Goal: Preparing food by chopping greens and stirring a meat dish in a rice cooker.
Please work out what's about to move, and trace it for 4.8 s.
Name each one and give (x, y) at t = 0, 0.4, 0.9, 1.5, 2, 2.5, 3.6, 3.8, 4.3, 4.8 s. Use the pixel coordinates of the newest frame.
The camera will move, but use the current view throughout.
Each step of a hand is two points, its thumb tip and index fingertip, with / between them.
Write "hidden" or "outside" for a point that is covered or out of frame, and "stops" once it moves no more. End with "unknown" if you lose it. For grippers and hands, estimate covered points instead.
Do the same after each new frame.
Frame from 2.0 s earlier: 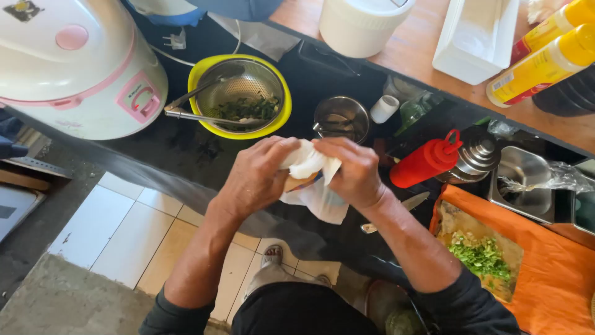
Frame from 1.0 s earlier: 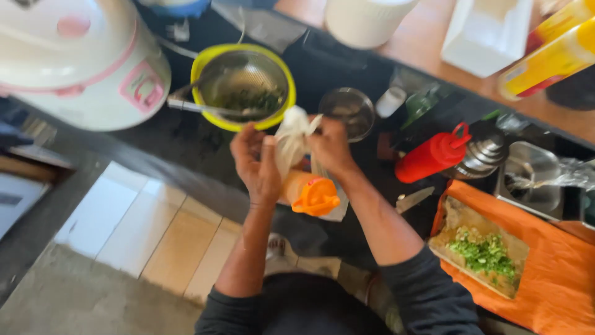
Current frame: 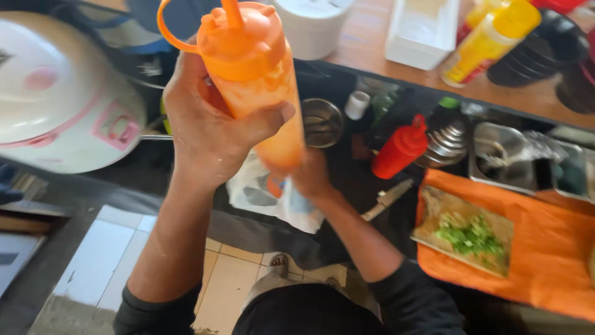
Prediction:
knotted white plastic bag: (270, 191) (263, 177) (260, 179) (279, 177) (281, 174) (285, 171) (291, 179) (283, 178) (280, 189) (345, 249)
tall orange squeeze bottle: (256, 88) (378, 135) (374, 149) stops
small blue-capped sauce bottle: hidden hidden hidden (278, 189) (281, 189) (257, 188) (330, 174) stops
small blue-capped sauce bottle: hidden hidden hidden hidden hidden hidden (297, 186) (294, 197) (246, 200) (286, 168)
left hand: (289, 104)/(241, 21) (404, 150)/(377, 113) (372, 164)/(361, 119) (281, 190)/(279, 164) (286, 191)/(282, 162) (263, 191)/(242, 154) (263, 196)/(276, 188) (288, 214)/(296, 185) (261, 227)/(243, 173) (296, 182)/(279, 152)
right hand: (286, 153)/(281, 145) (276, 158)/(274, 160) (278, 161)/(273, 156) (289, 173)/(277, 153) (301, 172)/(303, 155) (302, 168)/(302, 158) (309, 238)/(331, 188) (302, 228)/(313, 193) (311, 229)/(310, 213) (364, 301)/(377, 275)

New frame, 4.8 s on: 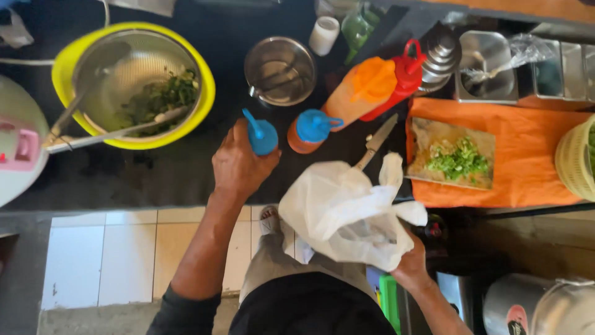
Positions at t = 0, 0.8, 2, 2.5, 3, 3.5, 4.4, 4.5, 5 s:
knotted white plastic bag: (349, 212) outside outside outside outside outside outside outside outside
left hand: (277, 152)/(247, 121) outside outside outside outside outside outside outside outside

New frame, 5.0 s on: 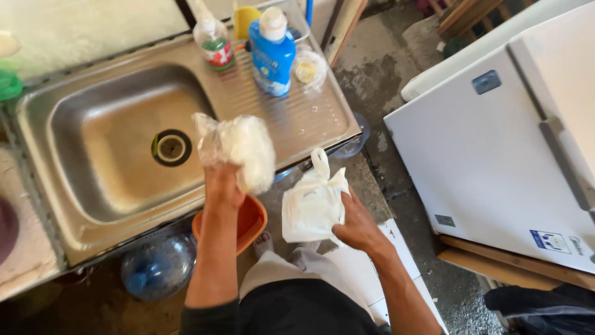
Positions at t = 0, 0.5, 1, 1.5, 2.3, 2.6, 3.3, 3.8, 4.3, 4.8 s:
knotted white plastic bag: (314, 205) (312, 200) (358, 237) (362, 236) (285, 221) (317, 206) (311, 123) stops
small clear wrapper with yellow scrap: (308, 71) (308, 71) (308, 71) (283, 132) hidden hidden hidden hidden hidden hidden
left hand: (264, 169)/(260, 157) (313, 198)/(313, 195) (333, 113)/(335, 83) (303, 144)/(290, 127) (305, 243)/(300, 224) (317, 242)/(309, 232) (296, 142)/(286, 125) (296, 85)/(256, 62) (40, 57)/outside (146, 101)/(150, 97)
right hand: (337, 227)/(334, 192) (319, 235)/(319, 200) (377, 262)/(383, 226) (383, 260)/(389, 224) (311, 255)/(313, 218) (344, 216)/(341, 193) (365, 204)/(364, 199) (340, 181)/(341, 180) (222, 189)/(229, 197) (156, 96)/(150, 98)

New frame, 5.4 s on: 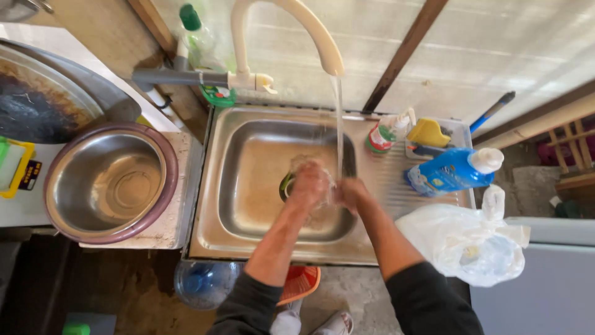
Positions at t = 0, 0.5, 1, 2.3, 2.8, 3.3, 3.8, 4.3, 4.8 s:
cream tap handle: (265, 83) (273, 64) hidden hidden hidden hidden hidden hidden hidden
left hand: (318, 170)/(321, 154) (281, 64)/(269, 68) (314, 247)/(316, 244) unknown
right hand: (330, 170)/(322, 171) (338, 229)/(335, 229) (325, 315)/(330, 307) unknown

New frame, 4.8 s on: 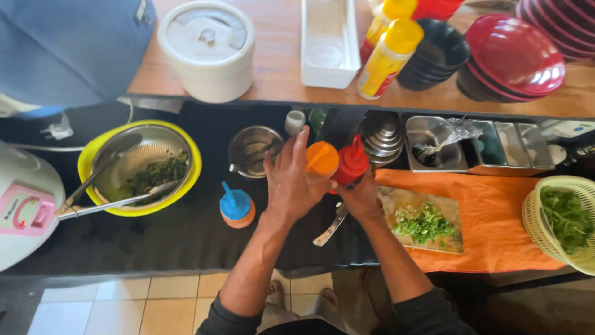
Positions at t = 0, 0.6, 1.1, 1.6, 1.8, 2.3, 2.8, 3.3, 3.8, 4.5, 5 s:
tall orange squeeze bottle: (320, 163) (315, 90) (320, 83) (324, 76) (345, 130) (343, 164) (354, 166) (348, 173) stops
small blue-capped sauce bottle: (286, 205) (286, 205) (286, 205) (286, 205) (286, 205) (286, 205) (286, 205) (286, 205) (286, 205) (286, 205) (309, 166)
small blue-capped sauce bottle: (237, 208) (237, 208) (237, 208) (237, 208) (237, 208) (237, 208) (237, 208) (237, 205) (296, 33) (344, 8) (344, 8)
red squeeze bottle: (351, 164) (346, 173) (345, 175) (402, 193) (443, 222) (427, 251) (385, 233) (380, 240) (375, 235) stops
left hand: (332, 180)/(300, 128) (350, 94)/(300, 28) unknown
right hand: (331, 181)/(355, 152) (330, 190)/(348, 159) (329, 195)/(345, 163) (374, 209)/(395, 187) (412, 236)/(439, 215) (403, 267)/(419, 248) (365, 251)/(375, 230) (365, 258)/(372, 241) (357, 253)/(374, 227) (360, 256)/(370, 237) (359, 253)/(367, 236)

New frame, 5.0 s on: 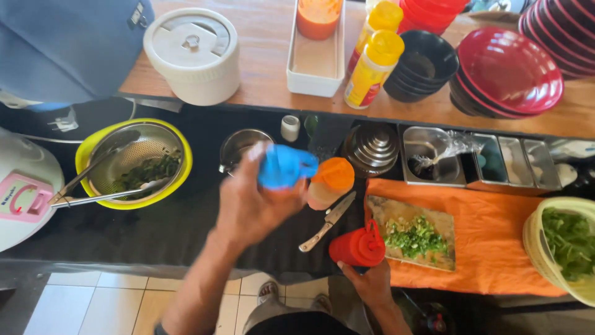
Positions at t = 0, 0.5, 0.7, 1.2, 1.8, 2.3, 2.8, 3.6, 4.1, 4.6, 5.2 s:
small blue-capped sauce bottle: (284, 175) (321, 58) (313, 57) (313, 57) (313, 57) hidden hidden hidden hidden hidden hidden
red squeeze bottle: (358, 248) (357, 250) (357, 248) (283, 206) (253, 137) stops
small steel bowl: (244, 151) (244, 151) (239, 172) (227, 213) (251, 224) (251, 224) (251, 224) (256, 227) (250, 223) stops
small metal tongs: (230, 165) (230, 165) (225, 183) (217, 212) (244, 225) (244, 225) (244, 225) (244, 225) (233, 222) (182, 238) (210, 187)
wooden cutting board with chopped greens: (412, 234) (412, 234) (412, 234) (412, 234) (412, 234) (412, 234) (409, 234) (402, 298) (417, 332) outside outside
left hand: (304, 189)/(268, 143) (343, 47)/(325, 37) (281, 114)/(268, 106) (222, 245)/(219, 239) (235, 261)/(233, 244) (329, 258)/(335, 242) (371, 248)/(366, 237) (288, 254)/(288, 239) (206, 221)/(213, 210) (188, 256)/(183, 244) (196, 205)/(195, 201)
right hand: (341, 266)/(350, 249) (338, 267)/(354, 247) (337, 266)/(351, 247) (260, 226)/(272, 198) (246, 170)/(269, 137) (419, 281)/(422, 276) (454, 260)/(452, 259) (445, 330)/(431, 297) outside outside outside

